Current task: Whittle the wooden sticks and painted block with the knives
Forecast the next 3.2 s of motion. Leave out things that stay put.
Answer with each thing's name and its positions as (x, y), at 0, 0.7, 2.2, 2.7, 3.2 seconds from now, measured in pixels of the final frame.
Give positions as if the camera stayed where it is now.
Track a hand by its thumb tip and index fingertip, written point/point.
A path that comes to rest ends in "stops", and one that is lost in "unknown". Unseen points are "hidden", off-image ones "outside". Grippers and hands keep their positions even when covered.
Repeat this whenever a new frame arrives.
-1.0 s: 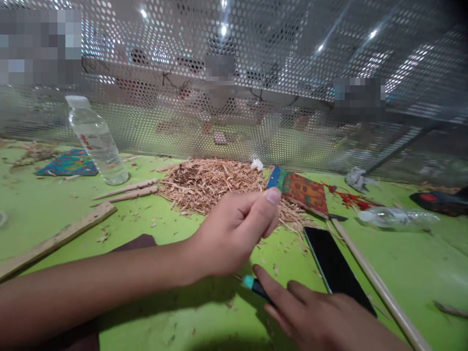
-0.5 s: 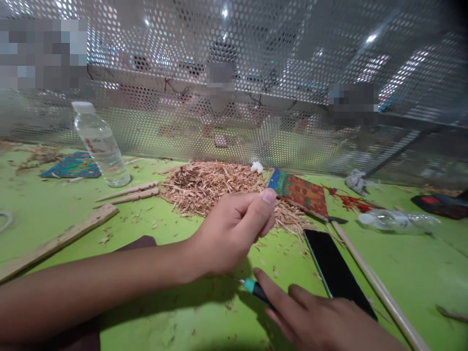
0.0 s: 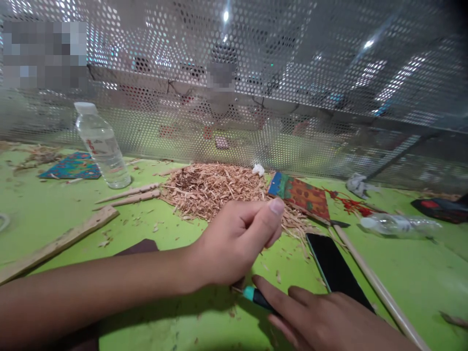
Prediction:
wooden block with orange paint: (238, 285) (230, 241) (234, 232) (236, 235) (247, 248)
black and teal utility knife: (257, 296) (260, 273) hidden hidden (253, 287)
left hand: (299, 210)/(268, 252) (243, 181)/(237, 197) (254, 174)/(248, 205) (252, 173)/(249, 207) (269, 179)/(260, 219)
right hand: (281, 311)/(255, 284) (264, 280)/(248, 274) unknown

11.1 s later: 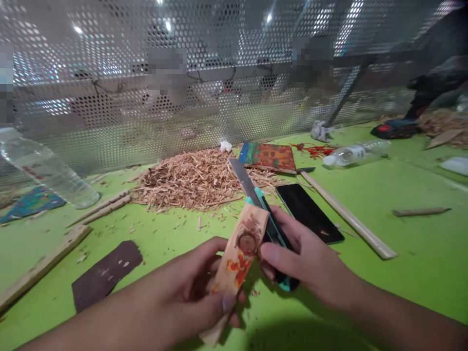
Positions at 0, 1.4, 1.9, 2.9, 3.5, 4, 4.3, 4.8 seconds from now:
wooden block with orange paint: (234, 270) (236, 275) (211, 269) (203, 255) (206, 253) (206, 249) (201, 246) (198, 247)
black and teal utility knife: (267, 222) (259, 244) (259, 232) (250, 244) (247, 250) (242, 250) (235, 246) (227, 242)
right hand: (255, 246)/(249, 223) (256, 247)/(237, 230) (271, 224)/(250, 228) (254, 255)/(238, 235) (250, 262)/(238, 237) (244, 265)/(238, 235) (235, 258)/(230, 233) (224, 254)/(223, 230)

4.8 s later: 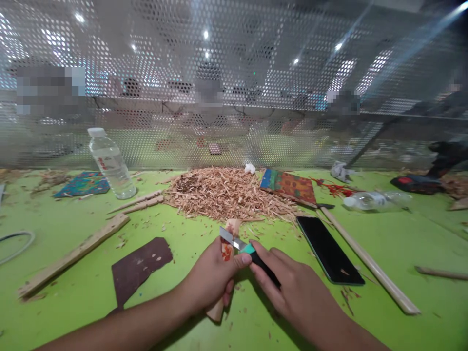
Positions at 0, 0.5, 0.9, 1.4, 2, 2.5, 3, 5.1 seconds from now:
wooden block with orange paint: (226, 256) (227, 253) (229, 256) (216, 250) (221, 254) (226, 260) (223, 249) (226, 262)
black and teal utility knife: (255, 257) (256, 257) (261, 261) (277, 248) (267, 265) (258, 258) (251, 254) (264, 273)
left hand: (251, 252)/(239, 253) (255, 252)/(240, 249) (258, 259)/(243, 247) (241, 243)/(224, 242) (250, 259)/(230, 248) (255, 263)/(238, 253) (249, 248)/(234, 248) (253, 270)/(239, 262)
right hand: (256, 267)/(249, 246) (257, 270)/(252, 246) (263, 274)/(255, 250) (277, 254)/(269, 235) (269, 272)/(256, 251) (259, 266)/(249, 243) (250, 266)/(248, 244) (257, 280)/(259, 275)

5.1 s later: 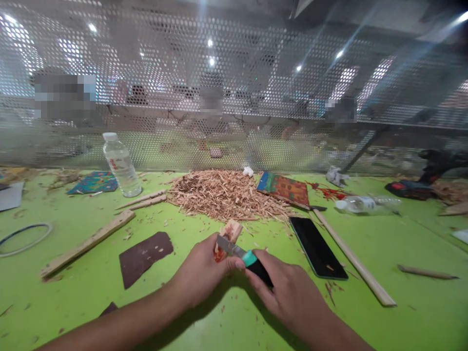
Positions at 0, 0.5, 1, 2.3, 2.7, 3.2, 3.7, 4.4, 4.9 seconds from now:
wooden block with orange paint: (221, 253) hidden hidden (216, 261) (218, 263) (220, 260) (222, 256) (223, 254) (210, 223)
black and teal utility knife: (254, 264) (249, 260) (256, 246) (257, 247) (263, 245) (269, 247) (272, 253) (267, 248) (268, 243)
right hand: (247, 269)/(250, 266) (241, 265)/(247, 266) (252, 251)/(254, 254) (246, 248)/(248, 257) (253, 244)/(256, 259) (260, 246)/(258, 259) (265, 254)/(263, 254) (257, 247)/(254, 258) (258, 240)/(259, 252)

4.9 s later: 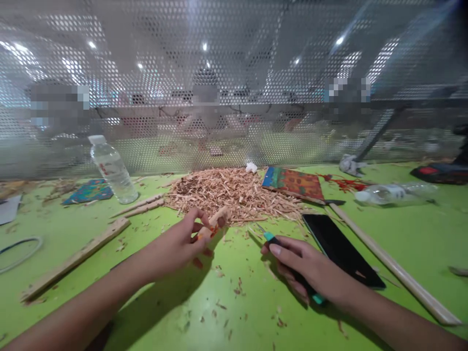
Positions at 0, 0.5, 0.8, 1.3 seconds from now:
wooden block with orange paint: (209, 228) (209, 236) (193, 231) (208, 236)
black and teal utility knife: (279, 248) (277, 249) (276, 251) (274, 276)
left hand: (220, 232)/(211, 231) (209, 238)/(211, 224) (199, 206)/(184, 204) (227, 199)/(218, 205)
right hand: (267, 245)/(269, 259) (263, 248)/(266, 259) (261, 251)/(265, 262) (265, 295)/(265, 289)

